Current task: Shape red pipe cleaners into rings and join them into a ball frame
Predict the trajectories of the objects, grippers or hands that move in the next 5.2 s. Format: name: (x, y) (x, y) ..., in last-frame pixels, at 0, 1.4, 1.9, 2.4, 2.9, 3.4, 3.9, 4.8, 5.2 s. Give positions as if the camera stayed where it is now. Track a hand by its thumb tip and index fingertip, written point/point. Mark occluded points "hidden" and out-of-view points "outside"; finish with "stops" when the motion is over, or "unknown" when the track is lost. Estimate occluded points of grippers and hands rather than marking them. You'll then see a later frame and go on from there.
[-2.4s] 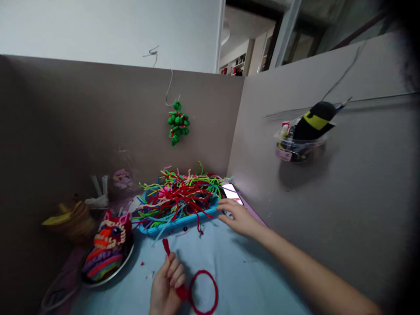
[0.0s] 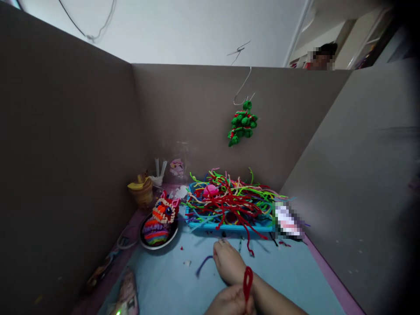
bundle of red pipe cleaners: (247, 293) hidden hidden (216, 252) (219, 267) (223, 275) (222, 276) (244, 291) (237, 287)
blue plastic tray: (230, 227) (226, 235) (221, 220) stops
metal scissors: hidden hidden hidden hidden hidden hidden outside (248, 270) (244, 262)
right hand: (217, 257)/(213, 257) (252, 238)/(236, 223) (236, 228)/(231, 209) (419, 250)/(404, 254) outside outside outside (312, 280)/(304, 271) outside

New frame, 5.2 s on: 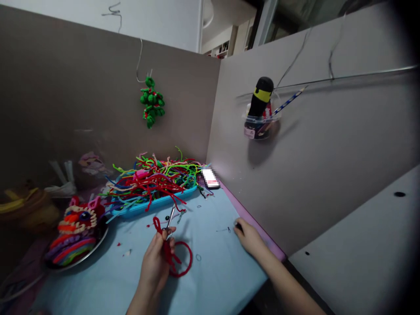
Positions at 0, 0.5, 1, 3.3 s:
small black lighter: (238, 225) (202, 247) (202, 203) (295, 71)
right hand: (236, 229)/(233, 228) (201, 259)/(197, 257) (203, 206)/(200, 206) (283, 86)/(303, 53)

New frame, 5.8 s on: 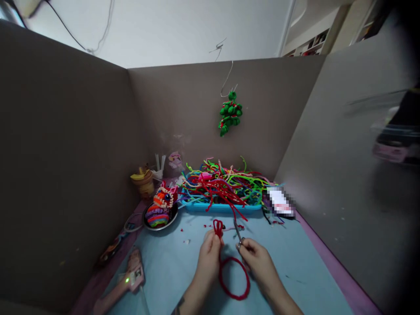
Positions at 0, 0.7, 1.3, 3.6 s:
bundle of red pipe cleaners: (223, 248) (230, 245) (226, 242) (206, 231)
metal scissors: (239, 238) (244, 254) (241, 254) hidden
right hand: (235, 247)/(239, 255) (265, 267)/(231, 280) (262, 269)/(231, 284) unknown

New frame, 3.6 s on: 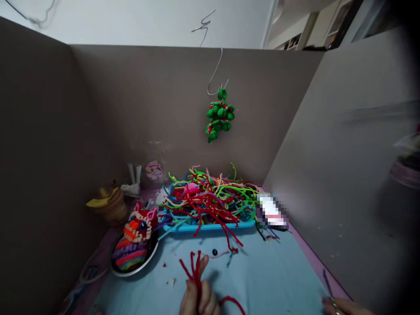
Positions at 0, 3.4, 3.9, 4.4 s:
bundle of red pipe cleaners: (196, 278) (218, 183) (210, 184) (191, 254)
pile of colorful pipe cleaners: (210, 201) (217, 180) (209, 179) (206, 201)
left hand: (190, 276)/(208, 262) (213, 175)/(216, 172) (207, 182)/(208, 178) (184, 233)/(183, 229)

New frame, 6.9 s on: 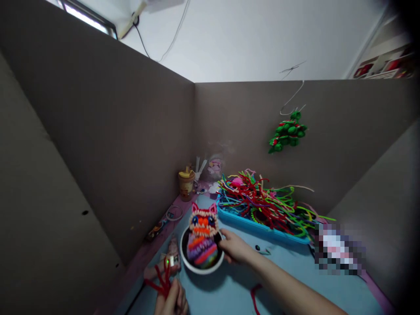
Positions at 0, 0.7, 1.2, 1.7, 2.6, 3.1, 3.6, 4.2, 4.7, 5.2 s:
bundle of red pipe cleaners: (166, 289) (184, 300) (198, 221) (206, 187) (190, 220) (191, 194) (190, 199) (195, 195) (191, 197) (181, 196)
round metal bowl: (203, 254) (195, 213) (199, 212) (199, 212) (199, 212) (197, 214) (197, 221) (199, 222) (198, 222) (200, 216)
orange and pink pipe cleaner lion head: (204, 222) (207, 190) (207, 190) (210, 178) (231, 214) (231, 233) (228, 245) (231, 246) (229, 225) (205, 208)
rainbow striped pipe cleaner craft: (201, 250) (195, 211) (198, 206) (198, 206) (198, 206) (198, 209) (198, 215) (200, 216) (197, 214) (193, 210)
left hand: (178, 278)/(181, 276) (192, 285)/(188, 279) (207, 209)/(205, 207) (211, 180)/(214, 179) (198, 206)/(201, 206) (196, 195)/(196, 200) (198, 204)/(195, 206) (200, 203)/(197, 203) (193, 201)/(195, 197) (188, 199)/(188, 198)
right hand: (220, 246)/(214, 238) (196, 219)/(190, 227) (231, 247)/(226, 250) (292, 276)/(284, 279) (243, 212)/(242, 211) (247, 231)/(243, 229) (243, 243)/(237, 240) (247, 244)/(241, 241) (242, 226)/(241, 226) (214, 208)/(217, 210)

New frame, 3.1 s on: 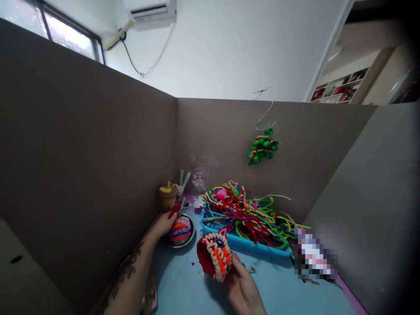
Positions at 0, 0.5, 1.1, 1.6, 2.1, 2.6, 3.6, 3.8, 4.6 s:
bundle of red pipe cleaners: (173, 213) (171, 218) (177, 213) (172, 215) (161, 216) (145, 270) (172, 263) (211, 288) (255, 289)
round metal bowl: (180, 234) (179, 242) (181, 245) (179, 245) (182, 238) stops
orange and pink pipe cleaner lion head: (215, 255) (211, 270) (215, 271) (212, 246) (187, 228) (187, 231) (190, 218) stops
left hand: (177, 213)/(178, 219) (180, 223)/(177, 226) (182, 223)/(179, 222) (175, 220)/(177, 216) (168, 219)/(169, 217) (151, 255)/(150, 248) (174, 251)/(175, 248) (217, 274)/(217, 280) (264, 293)/(266, 310)
right hand: (230, 253)/(226, 250) (227, 267)/(221, 264) (230, 267)/(225, 265) (225, 246)/(224, 247) (197, 228)/(200, 229) (201, 232)/(200, 231) (220, 262)/(222, 268) (252, 289)/(244, 297) (282, 274)/(267, 269)

